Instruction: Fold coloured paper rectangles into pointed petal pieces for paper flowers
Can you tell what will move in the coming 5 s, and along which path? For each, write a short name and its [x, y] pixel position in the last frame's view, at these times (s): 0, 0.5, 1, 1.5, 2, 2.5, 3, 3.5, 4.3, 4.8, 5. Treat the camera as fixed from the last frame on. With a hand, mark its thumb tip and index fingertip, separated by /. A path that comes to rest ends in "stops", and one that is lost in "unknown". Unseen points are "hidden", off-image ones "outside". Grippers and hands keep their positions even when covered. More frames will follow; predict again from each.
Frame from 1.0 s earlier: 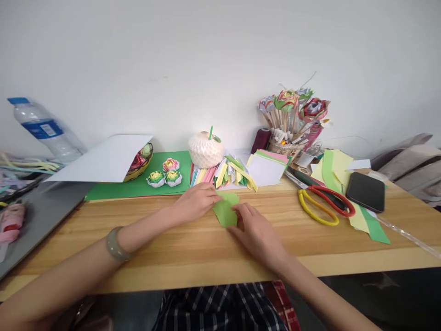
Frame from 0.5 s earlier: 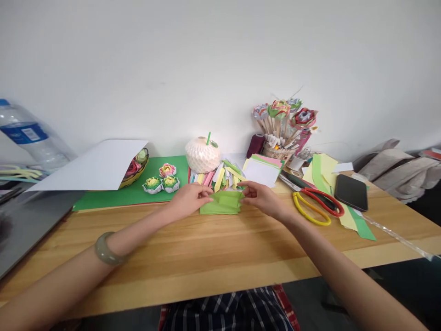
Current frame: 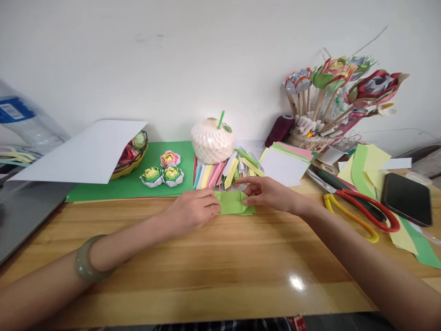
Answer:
left hand: [217, 209]/[219, 212] [223, 209]/[221, 208] [223, 207]/[219, 208] [220, 200]/[221, 207] [222, 202]/[220, 206] [221, 198]/[222, 205] [220, 192]/[217, 203] [217, 194]/[216, 204] [216, 195]/[215, 205] [216, 198]/[215, 204] [215, 200]/[215, 203]
right hand: [243, 201]/[233, 186] [254, 206]/[246, 203] [247, 205]/[244, 205] [248, 200]/[246, 206] [245, 202]/[246, 207] [244, 199]/[245, 207] [242, 200]/[246, 206] [242, 200]/[244, 205] [240, 197]/[246, 205] [243, 199]/[246, 204] [243, 199]/[242, 203]

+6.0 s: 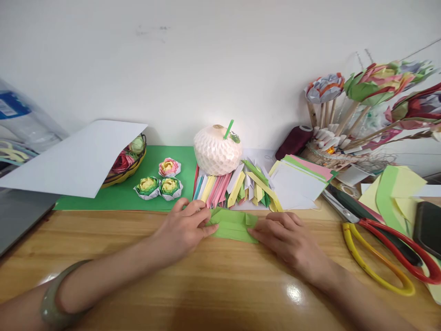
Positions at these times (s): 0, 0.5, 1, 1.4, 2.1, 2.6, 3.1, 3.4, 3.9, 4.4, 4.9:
green paper rectangle (petal piece): [232, 221] [232, 220] [231, 224] [232, 227] [249, 216] [255, 227] [241, 229] [231, 230] [230, 231] [231, 231] [233, 227]
left hand: [209, 221]/[220, 226] [212, 222]/[219, 226] [214, 215]/[220, 209] [218, 224]/[222, 211] [247, 217]/[239, 212] [248, 220]/[243, 222] [241, 215]/[241, 220] [221, 215]/[225, 215] [214, 227]/[219, 227] [212, 225]/[219, 231] [219, 230]/[219, 232]
right hand: [263, 238]/[250, 233] [255, 220]/[248, 216] [250, 224]/[240, 219] [246, 231]/[241, 224] [256, 228]/[254, 235] [273, 222]/[266, 209] [261, 237]/[256, 227] [255, 232]/[246, 233] [254, 237]/[242, 231] [253, 240]/[243, 234] [250, 232]/[247, 235]

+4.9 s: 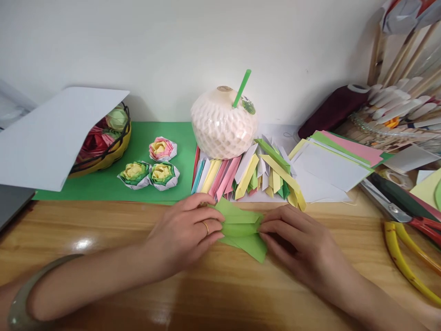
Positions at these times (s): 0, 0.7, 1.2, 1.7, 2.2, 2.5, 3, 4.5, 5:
left hand: [224, 230]/[224, 231] [224, 220]/[225, 228] [223, 217]/[222, 227] [219, 218]/[220, 226] [219, 220]/[221, 229] [220, 229]/[233, 227] [220, 247]/[237, 234] [209, 234]/[227, 231] [212, 241]/[227, 233]
right hand: [263, 233]/[259, 235] [261, 224]/[261, 233] [259, 223]/[260, 232] [259, 222]/[261, 232] [261, 222]/[261, 232] [259, 222]/[260, 231] [272, 239]/[246, 224] [265, 268]/[247, 226] [266, 275]/[246, 227]

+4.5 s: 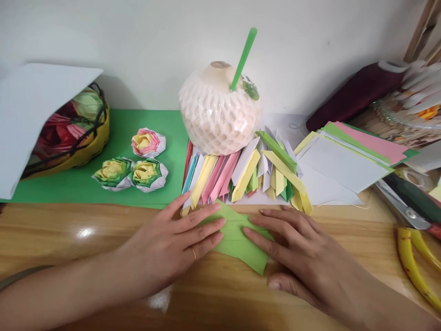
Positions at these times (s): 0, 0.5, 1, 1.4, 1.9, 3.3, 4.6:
green paper rectangle (petal piece): [236, 231] [233, 230] [240, 231] [233, 232] [233, 220] [235, 244] [249, 234]
left hand: [200, 243]/[221, 237] [203, 250]/[221, 239] [203, 250]/[221, 243] [214, 248]/[220, 247] [219, 222]/[215, 224] [233, 258]/[235, 261] [202, 238]/[207, 242]
right hand: [262, 282]/[243, 232] [263, 290]/[243, 234] [277, 259]/[258, 234] [259, 253]/[252, 250] [254, 226]/[252, 231] [247, 267]/[244, 266] [306, 247]/[294, 253]

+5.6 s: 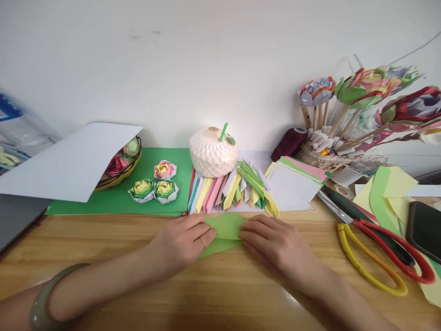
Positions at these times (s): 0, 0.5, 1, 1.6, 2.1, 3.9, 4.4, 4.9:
green paper rectangle (petal piece): [225, 228] [230, 240] [229, 239] [228, 239] [229, 239] [232, 240] [234, 231] [235, 231]
left hand: [209, 234]/[216, 233] [211, 238]/[214, 245] [205, 233]/[206, 239] [207, 229]/[206, 238] [205, 228]/[206, 237] [196, 256]/[209, 245] [205, 251]/[218, 236] [216, 246]/[237, 234]
right hand: [245, 239]/[241, 242] [254, 241]/[253, 251] [253, 238]/[254, 242] [253, 246]/[253, 255] [256, 240]/[252, 249] [269, 265]/[250, 243] [256, 261]/[236, 235] [269, 261]/[250, 237]

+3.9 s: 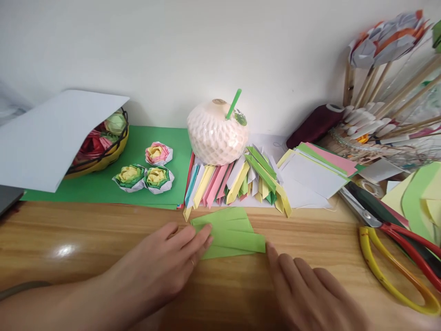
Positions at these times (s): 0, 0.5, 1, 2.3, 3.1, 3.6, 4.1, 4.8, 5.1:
green paper rectangle (petal piece): [234, 240] [237, 229] [238, 229] [246, 227] [249, 241] [243, 234] [241, 232] stops
left hand: [192, 255]/[208, 242] [202, 249]/[219, 233] [215, 244]/[240, 232] [212, 260]/[226, 245] [235, 254]/[241, 249] [224, 290]/[229, 268] [219, 294]/[227, 272] [225, 280]/[232, 260] [222, 283]/[234, 261]
right hand: [278, 274]/[256, 245] [262, 267]/[240, 235] [277, 268]/[255, 236] [263, 253]/[260, 256] [253, 271]/[250, 279] [246, 259]/[243, 266] [245, 248]/[248, 259] [245, 248]/[247, 257] [249, 245]/[249, 250]

